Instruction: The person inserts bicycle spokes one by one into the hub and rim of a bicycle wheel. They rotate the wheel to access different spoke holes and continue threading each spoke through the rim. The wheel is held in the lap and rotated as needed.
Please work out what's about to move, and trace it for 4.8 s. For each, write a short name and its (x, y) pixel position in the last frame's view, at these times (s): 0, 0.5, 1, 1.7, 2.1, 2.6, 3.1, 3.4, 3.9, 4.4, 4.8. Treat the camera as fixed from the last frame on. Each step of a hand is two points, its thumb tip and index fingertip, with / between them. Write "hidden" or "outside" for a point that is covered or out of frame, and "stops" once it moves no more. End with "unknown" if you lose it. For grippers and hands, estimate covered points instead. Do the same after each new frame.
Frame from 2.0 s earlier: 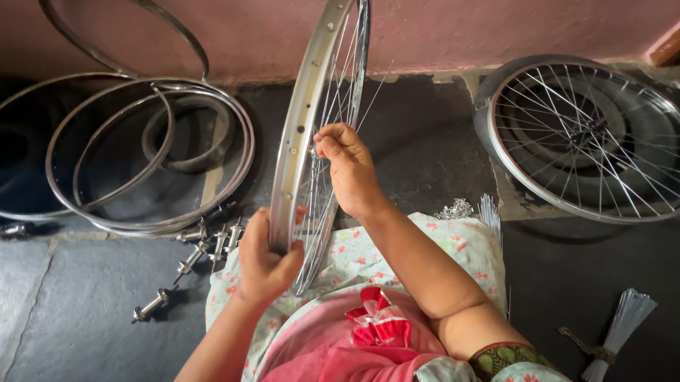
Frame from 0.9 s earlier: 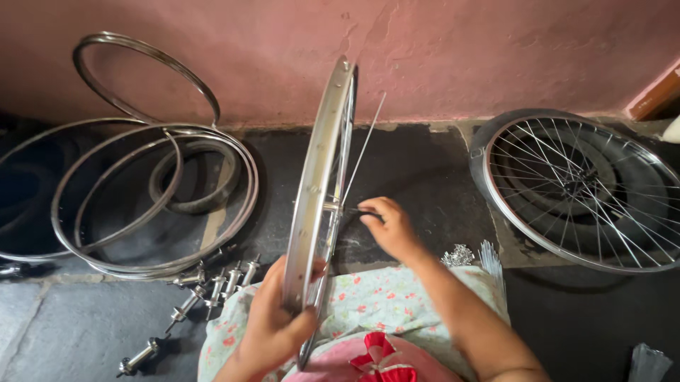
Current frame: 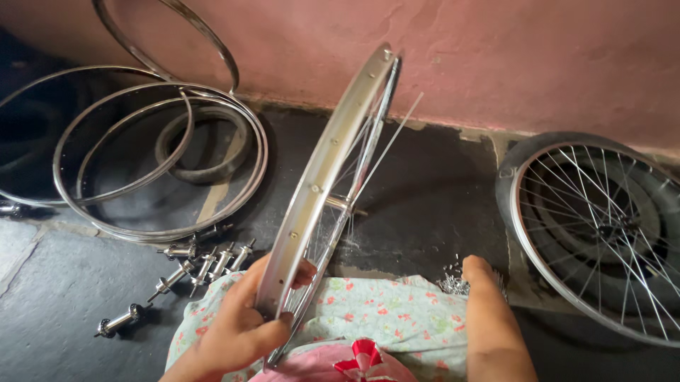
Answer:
partly laced silver bicycle wheel: (331, 202) (332, 195) (343, 192) (350, 197) (339, 199) stops
left hand: (284, 322)/(300, 261) (312, 275)/(324, 227) (394, 266)/(399, 230) (387, 256)/(389, 255) (376, 261)/(384, 262) (389, 250)/(397, 244) (388, 250)/(393, 245) (391, 250)/(395, 245) (388, 252)/(395, 248) (385, 256)/(393, 247) (389, 250)/(402, 252)
right hand: (463, 279)/(464, 269) (445, 233)/(442, 226) (364, 349)/(365, 340) (370, 366)/(374, 358) (378, 372)/(383, 366) (429, 279)/(430, 270) (405, 265)/(404, 257) (408, 270)/(409, 266) (408, 274)/(406, 264) (405, 286)/(399, 275) (405, 286)/(409, 271)

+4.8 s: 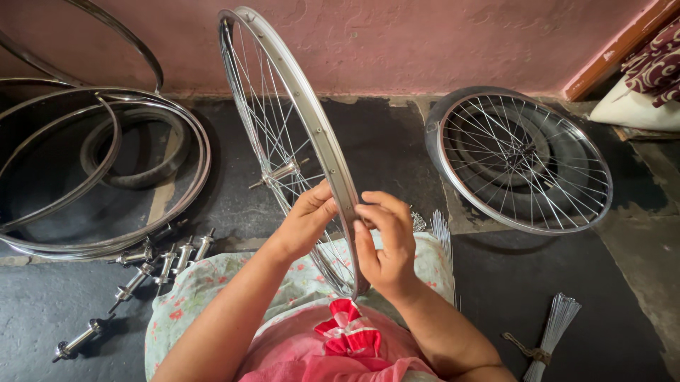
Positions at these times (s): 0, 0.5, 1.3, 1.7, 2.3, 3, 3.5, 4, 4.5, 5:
left hand: (343, 201)/(355, 200) (342, 206)/(344, 204) (344, 217)/(341, 218) (348, 219)/(346, 216) (348, 213)/(361, 211) (344, 218)/(355, 213) (340, 220)/(352, 215) (340, 222)/(351, 215) (341, 217)/(352, 218) (343, 211)/(353, 214)
right hand: (361, 222)/(361, 207) (360, 213)/(354, 201) (357, 222)/(350, 212) (356, 223)/(354, 213) (355, 222)/(354, 207) (372, 265)/(388, 235) (371, 272)/(387, 242) (370, 273)/(385, 243) (370, 275)/(382, 245) (364, 279)/(377, 248)

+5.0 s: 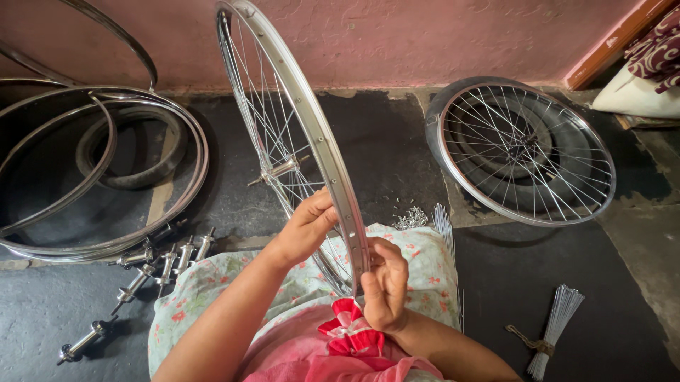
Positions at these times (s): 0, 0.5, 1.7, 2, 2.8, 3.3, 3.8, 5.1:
partly laced silver bicycle wheel: (291, 159) (247, 160) (241, 152) (245, 155) (256, 150) (257, 156) stops
left hand: (344, 208)/(354, 211) (277, 223)/(255, 187) (200, 240)/(195, 205) (210, 237)/(202, 202) (225, 250)/(221, 215) (224, 256)/(223, 215) (225, 262)/(229, 222) (255, 209)/(254, 171)
right hand: (366, 276)/(379, 245) (285, 300)/(284, 266) (258, 164)/(226, 138) (271, 170)/(238, 146) (258, 152)/(265, 141) (253, 194)/(224, 156) (250, 133)/(232, 151) (256, 179)/(252, 182)

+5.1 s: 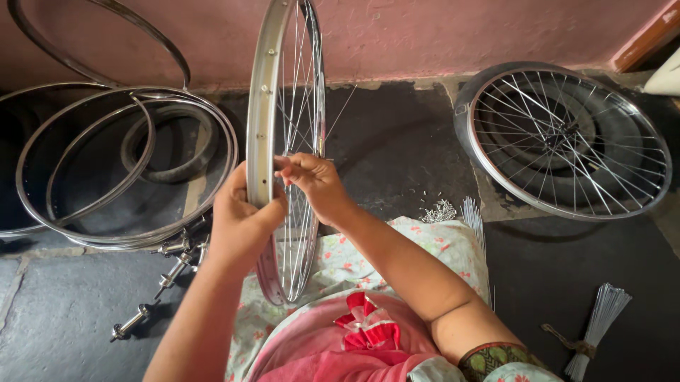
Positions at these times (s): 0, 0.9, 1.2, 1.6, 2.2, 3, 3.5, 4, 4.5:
partly laced silver bicycle wheel: (289, 149) (288, 154) (292, 156) (294, 150) (284, 134) (265, 128) (311, 138) (317, 155) (326, 153)
left hand: (284, 201)/(283, 164) (285, 210)/(288, 186) (291, 214)/(295, 193) (279, 207)/(283, 184) (219, 186)/(239, 158) (195, 172)/(208, 144) (340, 188)/(340, 168) (358, 211)/(365, 188) (368, 192)/(370, 188)
right hand: (284, 172)/(280, 175) (287, 183)/(280, 185) (293, 184)/(286, 187) (352, 166)/(348, 152) (419, 209)/(418, 192) (433, 198)/(429, 197) (372, 258)/(370, 256) (368, 287)/(364, 279) (373, 290)/(370, 285)

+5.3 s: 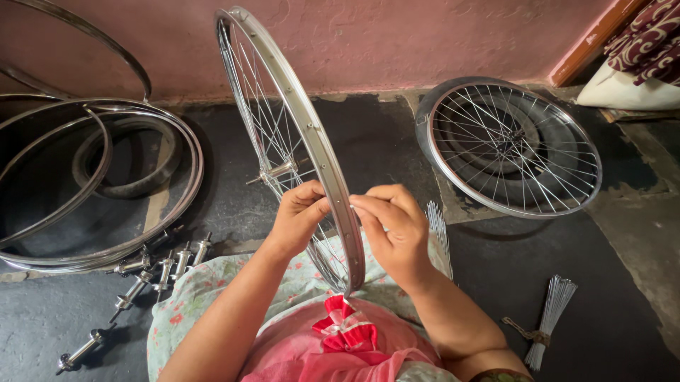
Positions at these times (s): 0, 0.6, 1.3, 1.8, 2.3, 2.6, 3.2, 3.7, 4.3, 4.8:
right hand: (361, 207)/(356, 197) (350, 210)/(341, 194) (347, 218)/(340, 207) (335, 219)/(328, 207) (337, 214)/(327, 202) (337, 221)/(328, 208) (336, 218)/(329, 206) (338, 219)/(329, 205) (332, 220)/(327, 211) (331, 221)/(324, 210)

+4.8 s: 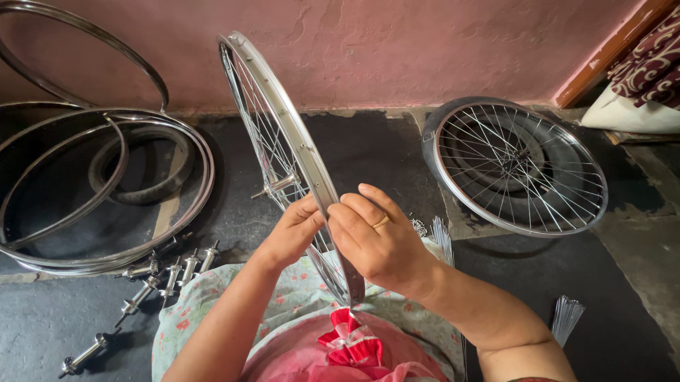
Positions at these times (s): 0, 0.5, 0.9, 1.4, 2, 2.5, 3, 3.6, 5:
left hand: (328, 213)/(341, 209) (329, 220)/(338, 202) (328, 214)/(340, 211) (330, 218)/(338, 217) (328, 218)/(338, 220) (325, 215)/(336, 220) (323, 225)/(326, 221) (322, 223)/(339, 216) (376, 250)/(357, 212)
right hand: (340, 231)/(334, 219) (340, 230)/(336, 220) (342, 234)/(334, 222) (352, 255)/(356, 238) (342, 293)/(361, 271) (340, 295)/(356, 273) (343, 296)/(354, 277) (344, 297)/(355, 279) (332, 165)/(326, 163)

